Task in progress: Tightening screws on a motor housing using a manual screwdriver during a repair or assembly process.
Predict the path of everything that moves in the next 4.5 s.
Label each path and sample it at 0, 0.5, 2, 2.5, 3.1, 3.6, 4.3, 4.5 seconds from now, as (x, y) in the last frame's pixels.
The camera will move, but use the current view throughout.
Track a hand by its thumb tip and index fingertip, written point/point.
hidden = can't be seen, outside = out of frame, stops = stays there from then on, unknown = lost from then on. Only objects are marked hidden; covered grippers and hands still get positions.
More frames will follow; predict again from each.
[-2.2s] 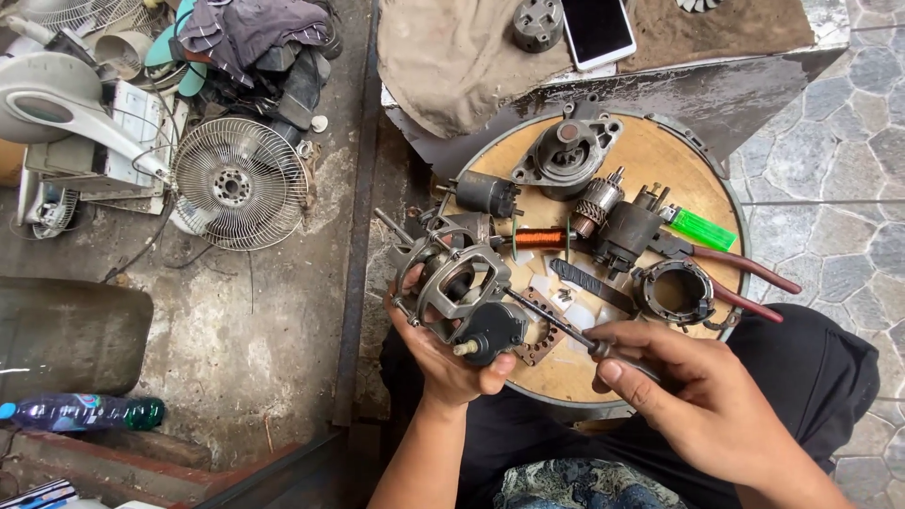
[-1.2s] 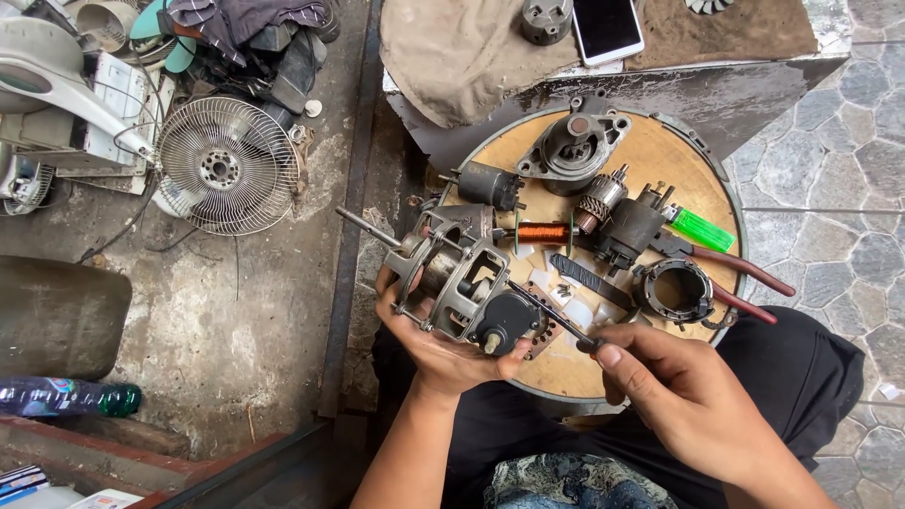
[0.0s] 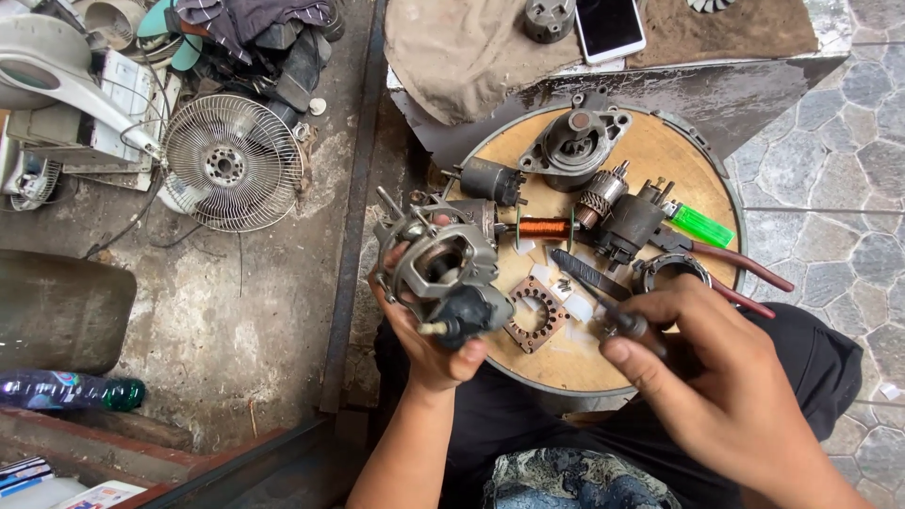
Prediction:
metal fan motor housing with shaft: (441, 266) (472, 269) (415, 289) (434, 289) (435, 293) (454, 291) (461, 294) (464, 296)
brown-handled screwdriver: (617, 315) (559, 334) (548, 265) (527, 274) (553, 288) stops
black gearbox cover: (471, 311) (520, 312) (559, 272) (555, 268) stops
left hand: (471, 346)/(408, 251) (530, 345)/(431, 254) (456, 352)/(379, 271) (479, 351)/(392, 272) (482, 354)/(394, 274) (499, 350)/(413, 266) (514, 363)/(420, 278) (514, 374)/(418, 280)
right hand: (614, 351)/(624, 325) (563, 339)/(547, 312) (581, 282)/(593, 289) (561, 293)/(564, 284) (620, 274)/(603, 271) (595, 281)/(587, 276) (619, 284)/(599, 277) (610, 281)/(595, 276)

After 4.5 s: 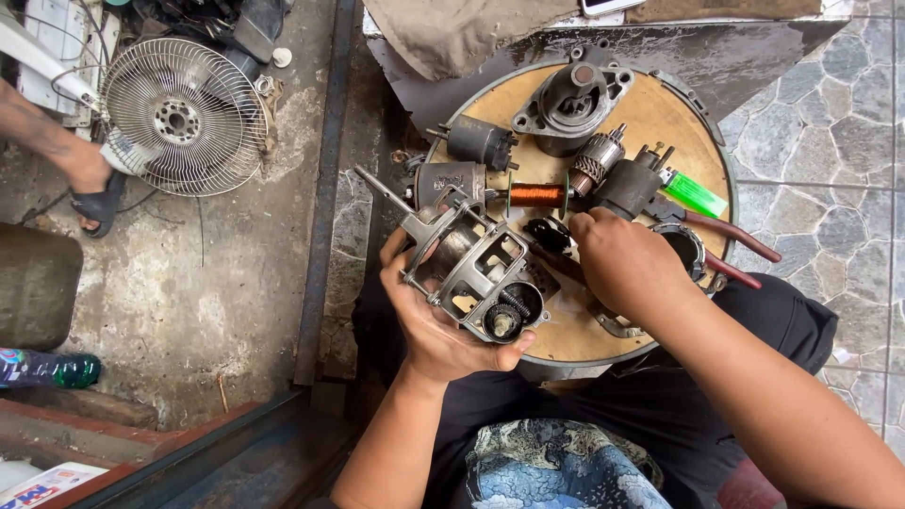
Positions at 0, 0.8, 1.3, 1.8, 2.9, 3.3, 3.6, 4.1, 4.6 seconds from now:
metal fan motor housing with shaft: (467, 264) (475, 261) (483, 263) (480, 262) (492, 262) (493, 262) (495, 262) (485, 252) (424, 237)
flat blade tool with black taped handle: hidden (602, 251) (640, 265) (610, 270) (671, 285) (671, 285) (673, 289) (684, 290) (844, 209)
left hand: (520, 349)/(414, 247) (536, 346)/(430, 243) (543, 335)/(439, 245) (538, 347)/(434, 248) (558, 337)/(452, 259) (555, 339)/(456, 263) (556, 341)/(456, 264) (553, 323)/(438, 243) (484, 293)/(364, 231)
right hand: (606, 250)/(590, 244) (602, 253)/(626, 278) (637, 278)/(649, 288) (613, 268)/(609, 270) (611, 315)/(647, 294) (610, 313)/(649, 296) (606, 313)/(649, 295) (615, 315)/(663, 304) (763, 237)/(827, 226)

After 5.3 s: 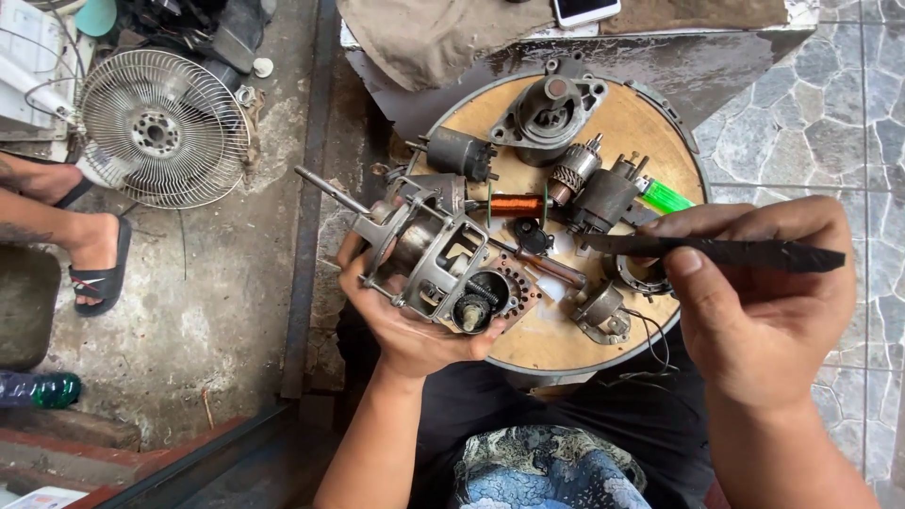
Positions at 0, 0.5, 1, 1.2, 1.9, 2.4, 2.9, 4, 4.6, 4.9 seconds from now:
metal fan motor housing with shaft: (421, 256) (445, 267) (452, 273) (455, 274) (446, 271) (445, 260) (437, 261) (439, 265) (435, 261) (434, 260)
flat blade tool with black taped handle: (718, 250) (598, 317) (589, 328) (588, 324) (593, 307) (579, 301) (633, 216) hidden (656, 180) (584, 210)
green lighter: (665, 199) (665, 199) (665, 199) (665, 199) (665, 199) (665, 199) hidden (643, 200) (593, 232) (556, 255)
left hand: (491, 328)/(375, 252) (519, 347)/(397, 262) (526, 338)/(414, 274) (527, 346)/(419, 280) (516, 341)/(404, 274) (517, 335)/(395, 251) (514, 328)/(391, 249) (508, 331)/(393, 255) (513, 322)/(389, 250) (514, 317)/(387, 250)
right hand: (684, 255)/(749, 242) (561, 329)/(601, 313) (548, 332)/(575, 312) (550, 334)/(585, 315) (558, 323)/(600, 308) (554, 316)/(581, 294) (644, 233)/(624, 228) (679, 203)/(664, 192) (680, 206)/(672, 154) (567, 236)/(559, 198)

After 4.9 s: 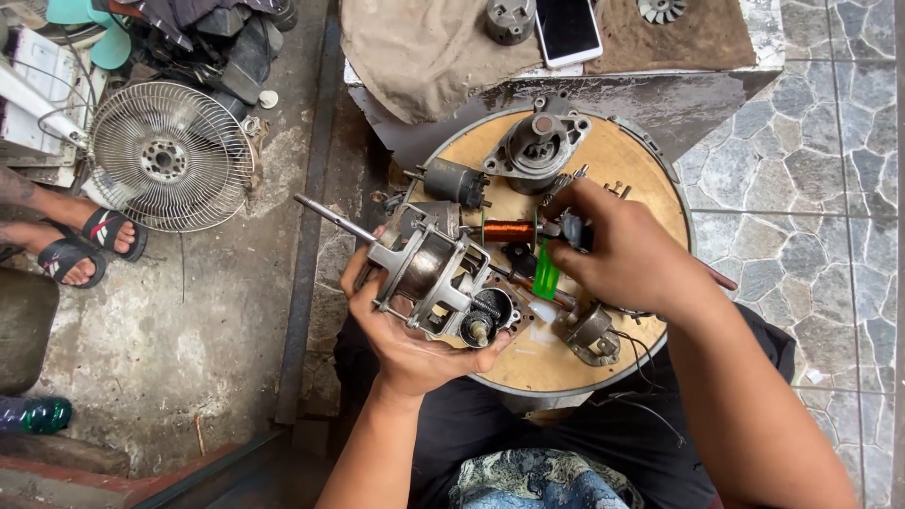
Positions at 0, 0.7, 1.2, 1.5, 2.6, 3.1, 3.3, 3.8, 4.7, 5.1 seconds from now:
metal fan motor housing with shaft: (430, 274) (424, 279) (408, 284) (411, 286) (436, 267) (450, 264) stops
flat blade tool with black taped handle: (571, 229) (545, 244) (545, 224) (525, 247) (584, 269) (618, 286) (597, 296) (594, 307) stops
green lighter: (546, 271) (514, 286) (486, 247) hidden hidden hidden hidden hidden hidden hidden
left hand: (506, 330)/(386, 265) (499, 334)/(378, 269) (489, 340)/(364, 277) (492, 340)/(366, 275) (510, 338)/(388, 260) (521, 331)/(406, 264) (521, 335)/(410, 269) (520, 329)/(414, 270) (523, 327)/(414, 256) (523, 334)/(408, 273)
right hand: (556, 253)/(548, 217) (515, 269)/(514, 243) (525, 272)/(526, 244) (492, 271)/(503, 251) (584, 284)/(549, 262) (594, 307)/(628, 283) (571, 311)/(600, 284) (556, 318)/(590, 296) (560, 316)/(604, 303) (560, 324)/(596, 297)

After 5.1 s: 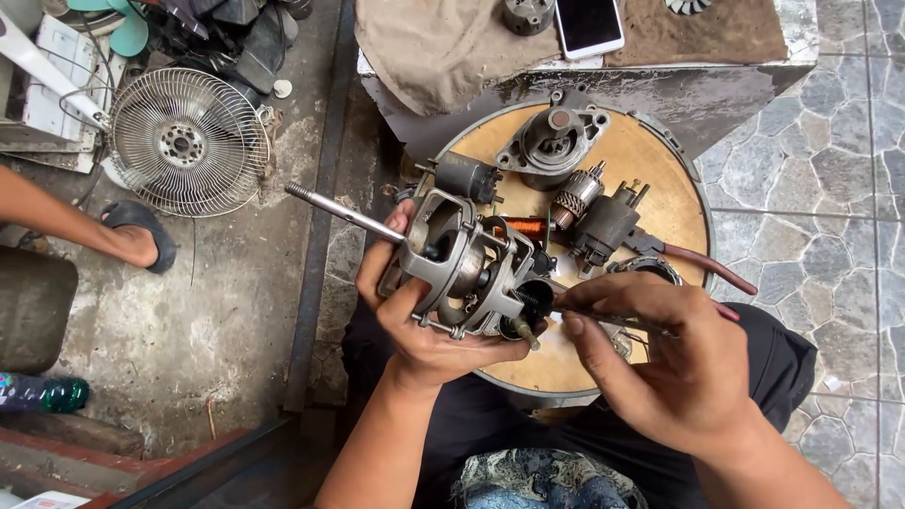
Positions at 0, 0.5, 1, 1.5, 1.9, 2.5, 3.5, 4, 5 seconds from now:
metal fan motor housing with shaft: (464, 266) (463, 264) (465, 257) (476, 254) (485, 243) (479, 239) (436, 247) (399, 268) (423, 279)
flat blade tool with black taped handle: (611, 318) (625, 313) (624, 312) (622, 298) (614, 319) (599, 344) (711, 245) (607, 202) hidden
left hand: (534, 339)/(419, 273) (538, 342)/(419, 262) (532, 335)/(419, 267) (542, 325)/(442, 260) (546, 323)/(459, 247) (541, 306)/(440, 239) (486, 343)/(375, 231) (419, 349)/(365, 246) (482, 360)/(376, 257)
right hand: (574, 330)/(613, 305) (578, 322)/(618, 299) (587, 320)/(628, 303) (579, 308)/(623, 291) (580, 329)/(609, 307) (576, 347)/(593, 339) (666, 253)/(726, 217) (593, 226)/(589, 178) (535, 265)/(509, 245)

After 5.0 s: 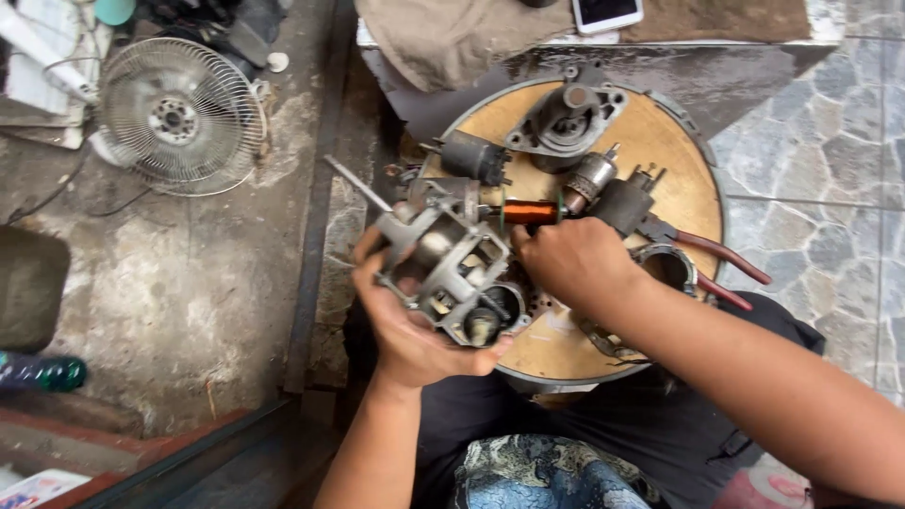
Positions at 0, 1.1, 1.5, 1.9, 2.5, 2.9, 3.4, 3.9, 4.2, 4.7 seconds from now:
metal fan motor housing with shaft: (441, 263) (447, 251) (472, 251) (473, 250) (478, 251) (471, 251) (472, 241) stops
black gearbox cover: hidden (574, 230) (604, 255) (565, 301) (562, 297) (559, 286) (591, 286) (567, 284) (559, 280) (559, 281)
left hand: (502, 348)/(392, 239) (506, 322)/(409, 235) (533, 327)/(430, 246) (538, 326)/(434, 256) (545, 325)/(443, 248) (541, 319)/(433, 246) (552, 301)/(441, 243) (550, 318)/(447, 246) (550, 304)/(456, 252) (556, 315)/(453, 248)
right hand: (546, 249)/(519, 229) (608, 243)/(616, 237) (622, 272)/(637, 259) (605, 327)/(612, 318) (580, 326)/(568, 287) (576, 319)/(569, 280) (570, 315)/(588, 290) (539, 325)/(558, 296) (534, 314)/(549, 285) (534, 313)/(554, 290)

